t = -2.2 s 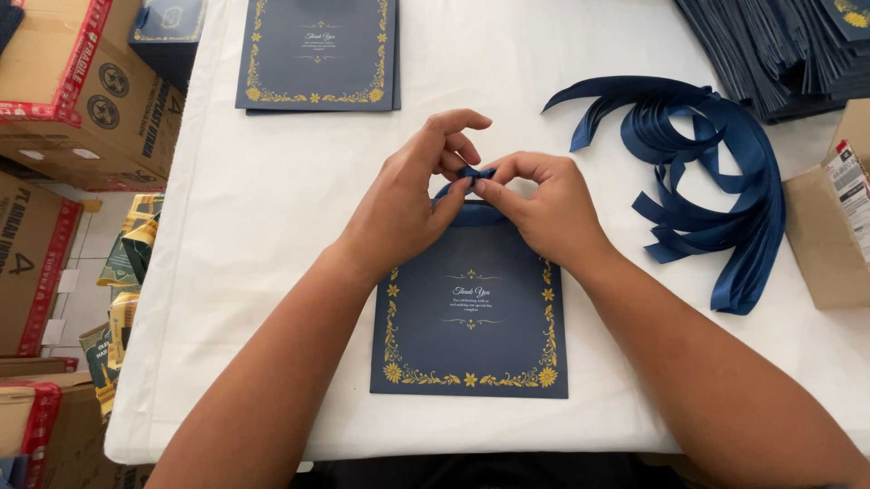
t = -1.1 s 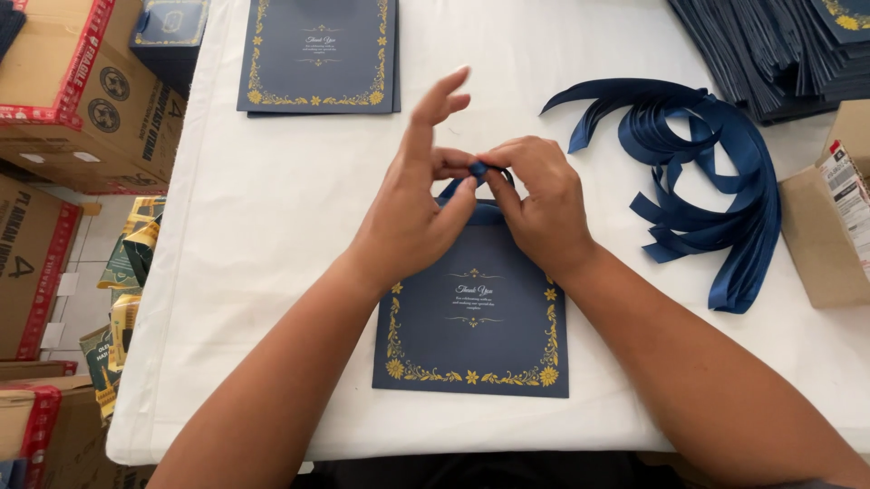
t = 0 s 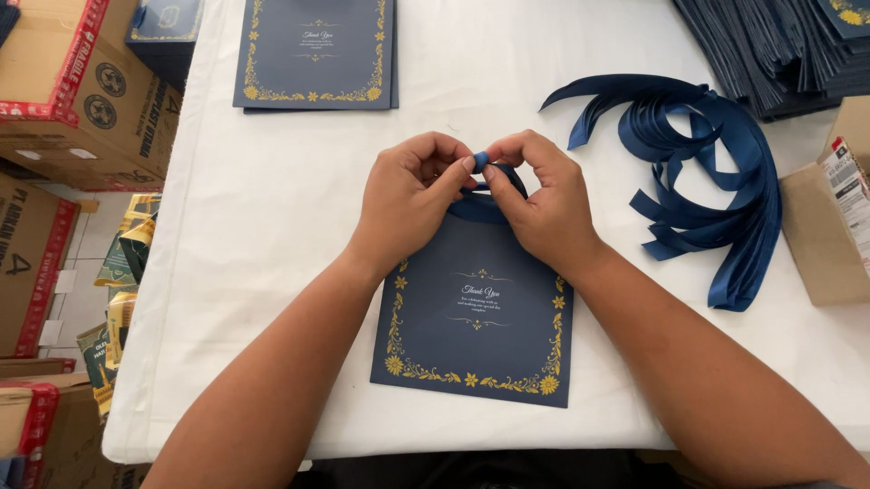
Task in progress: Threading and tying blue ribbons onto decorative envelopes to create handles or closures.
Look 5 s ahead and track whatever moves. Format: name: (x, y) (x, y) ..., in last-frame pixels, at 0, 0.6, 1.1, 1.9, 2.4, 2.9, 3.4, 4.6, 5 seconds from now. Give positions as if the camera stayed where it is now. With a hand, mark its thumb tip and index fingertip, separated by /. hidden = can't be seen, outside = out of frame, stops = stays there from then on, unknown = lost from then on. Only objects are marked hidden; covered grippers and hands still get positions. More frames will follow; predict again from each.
navy paper gift bag with gold floral border: (477, 296) (483, 301) (484, 306) (497, 310) (497, 314) (497, 317) stops
blue satin ribbon: (484, 177) (478, 202) (475, 208) (483, 213) (483, 218) (485, 221) (485, 227) (489, 234) (491, 232)
left hand: (473, 157)/(474, 163) (473, 162)/(470, 162) (472, 160)/(469, 162) (468, 164)/(468, 169) (467, 163)/(470, 168) (464, 156)/(465, 161) (465, 154)/(468, 163) (472, 184)/(483, 164) (472, 190)/(476, 174)
right hand: (485, 165)/(485, 160) (488, 166)/(484, 162) (489, 169)/(479, 178) (494, 159)/(476, 172) (490, 158)/(475, 176) (486, 164)/(477, 170) (481, 162)/(472, 170) (483, 169)/(478, 192) (489, 180)/(483, 198)

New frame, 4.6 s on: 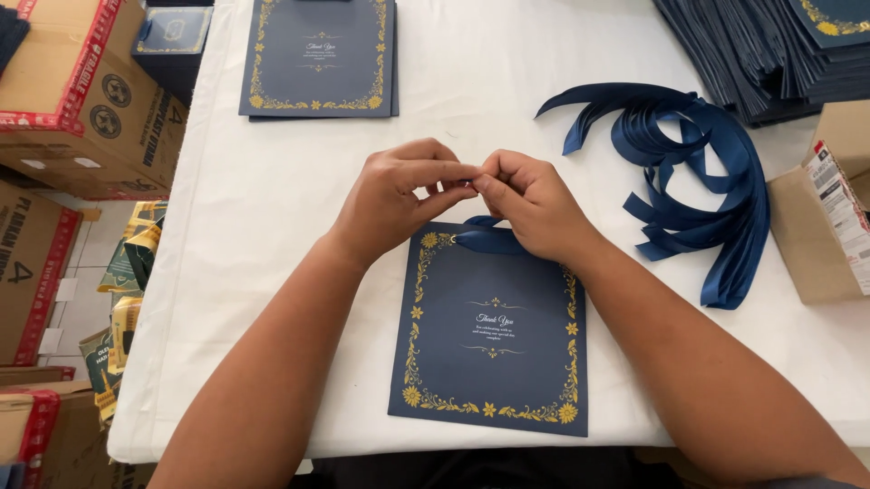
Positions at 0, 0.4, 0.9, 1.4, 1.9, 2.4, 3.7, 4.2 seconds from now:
left hand: (470, 188)/(480, 169) (469, 195)/(473, 178) (455, 196)/(457, 186) (462, 189)/(464, 170) (456, 180)/(461, 175) (451, 182)/(445, 192) (459, 174)/(462, 178) (463, 176)/(460, 183)
right hand: (481, 174)/(475, 196) (486, 185)/(481, 202) (482, 185)/(478, 201) (481, 178)/(477, 189) (477, 178)/(473, 189) (469, 186)/(470, 206) (471, 172)/(474, 175) (469, 177)/(474, 179)

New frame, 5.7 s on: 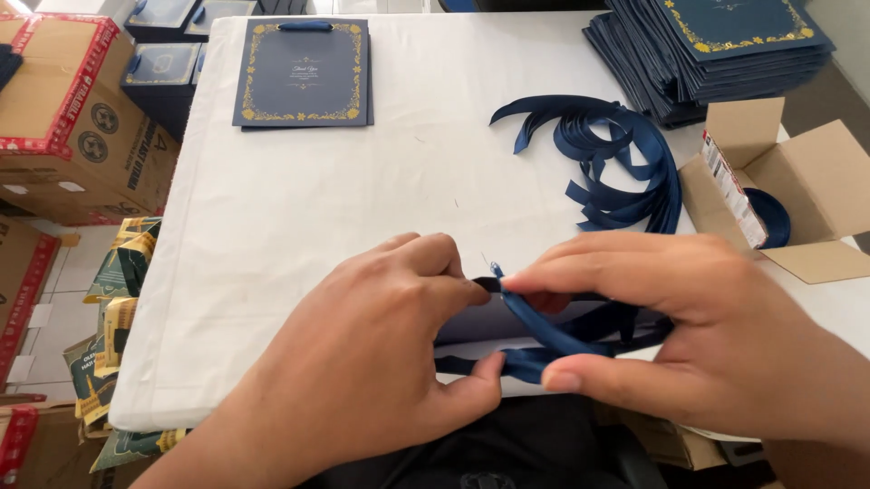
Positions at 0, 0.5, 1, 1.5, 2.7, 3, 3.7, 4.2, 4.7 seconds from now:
navy paper gift bag with gold floral border: (523, 330) (547, 316) (515, 286) (561, 204) (445, 268) (442, 267) (444, 267) (456, 256) (455, 260)
blue satin ribbon: (544, 333) (548, 319) (493, 290) (467, 132) hidden hidden hidden hidden hidden
blue satin ribbon: hidden hidden hidden hidden (757, 207) (758, 199) outside (473, 128) (446, 183)
left hand: (504, 358)/(476, 332) (495, 365)/(482, 276) (508, 323)/(513, 276) (425, 163)/(432, 187) (474, 235)/(474, 180) (474, 236)/(474, 181) (476, 235)/(477, 173) (430, 205)/(470, 166) (392, 144)/(402, 145)
right hand: (550, 379)/(517, 284) (595, 391)/(552, 278) (554, 359)/(532, 285) (678, 357)/(642, 232) (771, 222)/(791, 234) (783, 235)/(796, 241) outside (511, 175)/(476, 160) (483, 207)/(472, 171)

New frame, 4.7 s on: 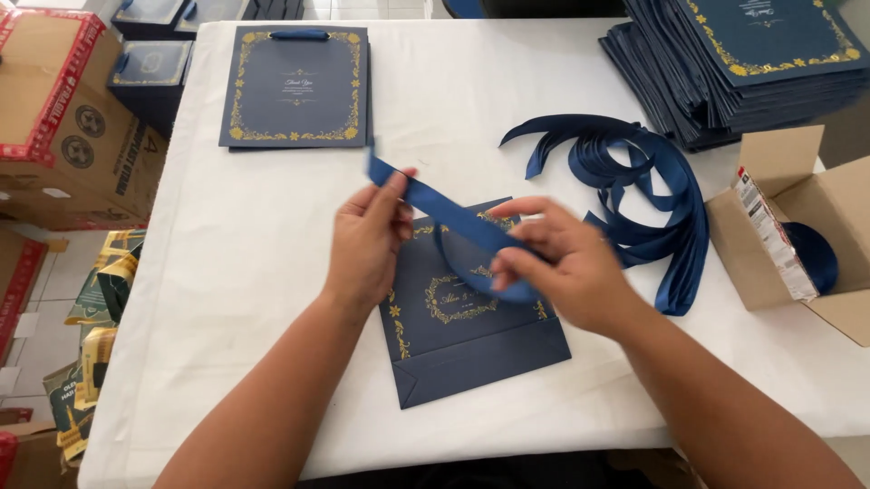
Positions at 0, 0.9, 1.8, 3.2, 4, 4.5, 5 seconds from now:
navy paper gift bag with gold floral border: (469, 302) (469, 302) (469, 302) (469, 302) (467, 298) (462, 307) (471, 341)
blue satin ribbon: (462, 224) (612, 244) (622, 251) (619, 254) (627, 259) (632, 259) (623, 256)
left hand: (402, 178)/(413, 177) (481, 242)/(476, 235) (476, 240)/(481, 232) (471, 246)/(480, 232) (462, 211)/(467, 198) (466, 234)/(462, 201) (440, 246)/(470, 248)
right hand: (504, 256)/(491, 214) (486, 231)/(476, 192) (488, 244)/(486, 241) (492, 236)/(488, 245) (490, 241)/(485, 237) (500, 226)/(503, 225) (482, 252)/(493, 261)

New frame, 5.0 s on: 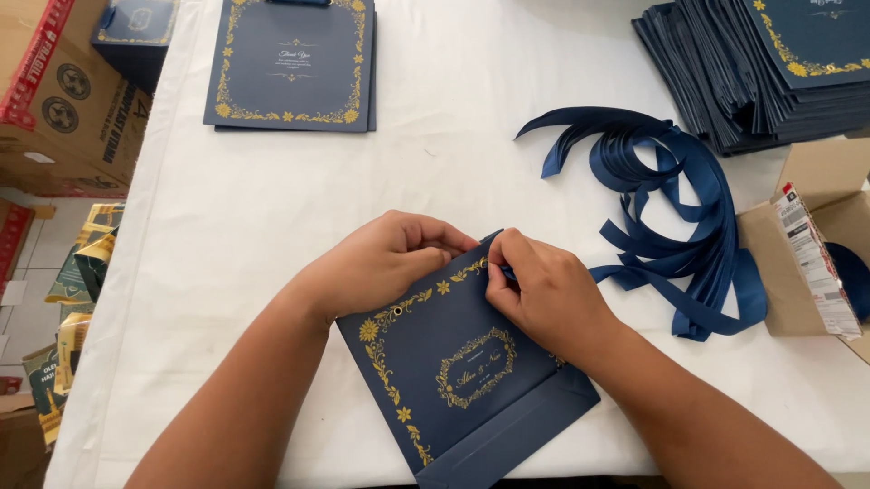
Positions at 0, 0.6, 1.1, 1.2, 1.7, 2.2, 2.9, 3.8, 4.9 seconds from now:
navy paper gift bag with gold floral border: (470, 360) (466, 369) (470, 373) (469, 369) (470, 361) (470, 361) (508, 341) stops
blue satin ribbon: (646, 278) (641, 278) (639, 277) (632, 278) (513, 275) (440, 218) (421, 193) (587, 252) (523, 250)
left hand: (443, 258)/(476, 259) (460, 268)/(479, 261) (468, 268)/(478, 250) (453, 251)/(468, 224) (425, 191)/(437, 169) (427, 168)/(449, 187) (373, 147)/(391, 137) (501, 248)/(491, 251) (488, 245)/(490, 240)
right hand: (488, 262)/(499, 271) (491, 270)/(501, 276) (484, 283)/(494, 275) (474, 298)/(487, 267) (527, 288)/(509, 204) (516, 283)/(501, 268) (526, 218)/(511, 182) (508, 253)/(482, 210) (496, 252)/(499, 232)

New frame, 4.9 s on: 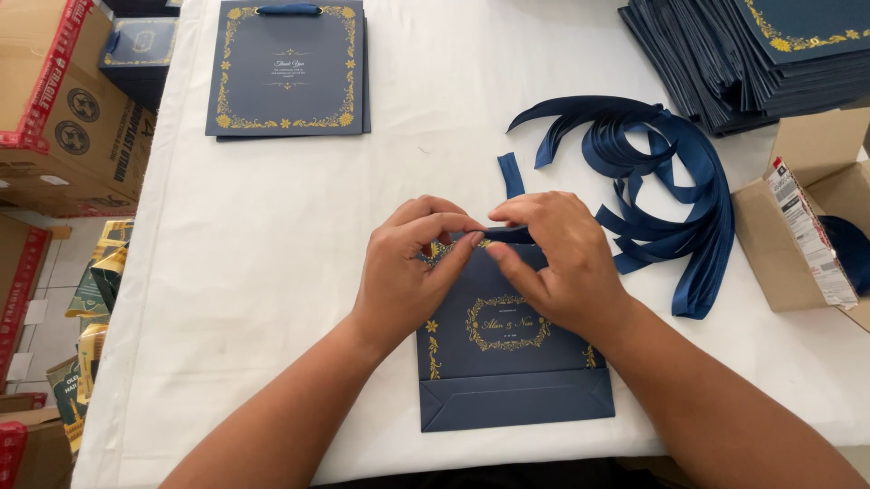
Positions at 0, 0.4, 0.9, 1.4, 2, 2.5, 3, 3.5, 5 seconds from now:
navy paper gift bag with gold floral border: (511, 327) (511, 327) (511, 327) (511, 327) (511, 327) (511, 327) (511, 326) (514, 340) (516, 352)
blue satin ribbon: (514, 235) (587, 238) (599, 240) (586, 239) (587, 236) (586, 235) (589, 232) (579, 247) (563, 257)
left hand: (480, 233)/(482, 228) (483, 239)/(482, 234) (485, 243)/(483, 235) (468, 248)/(483, 244) (463, 246)/(478, 237) (471, 242)/(476, 253) (454, 229)/(448, 219) (462, 242)/(450, 250) (441, 271)/(467, 229)
right hand: (487, 238)/(489, 219) (496, 234)/(492, 238) (496, 240)/(492, 244) (493, 240)/(487, 241) (489, 246)/(488, 252) (486, 249)/(481, 248) (491, 243)/(491, 241) (477, 258)/(482, 261) (434, 327)/(453, 287)

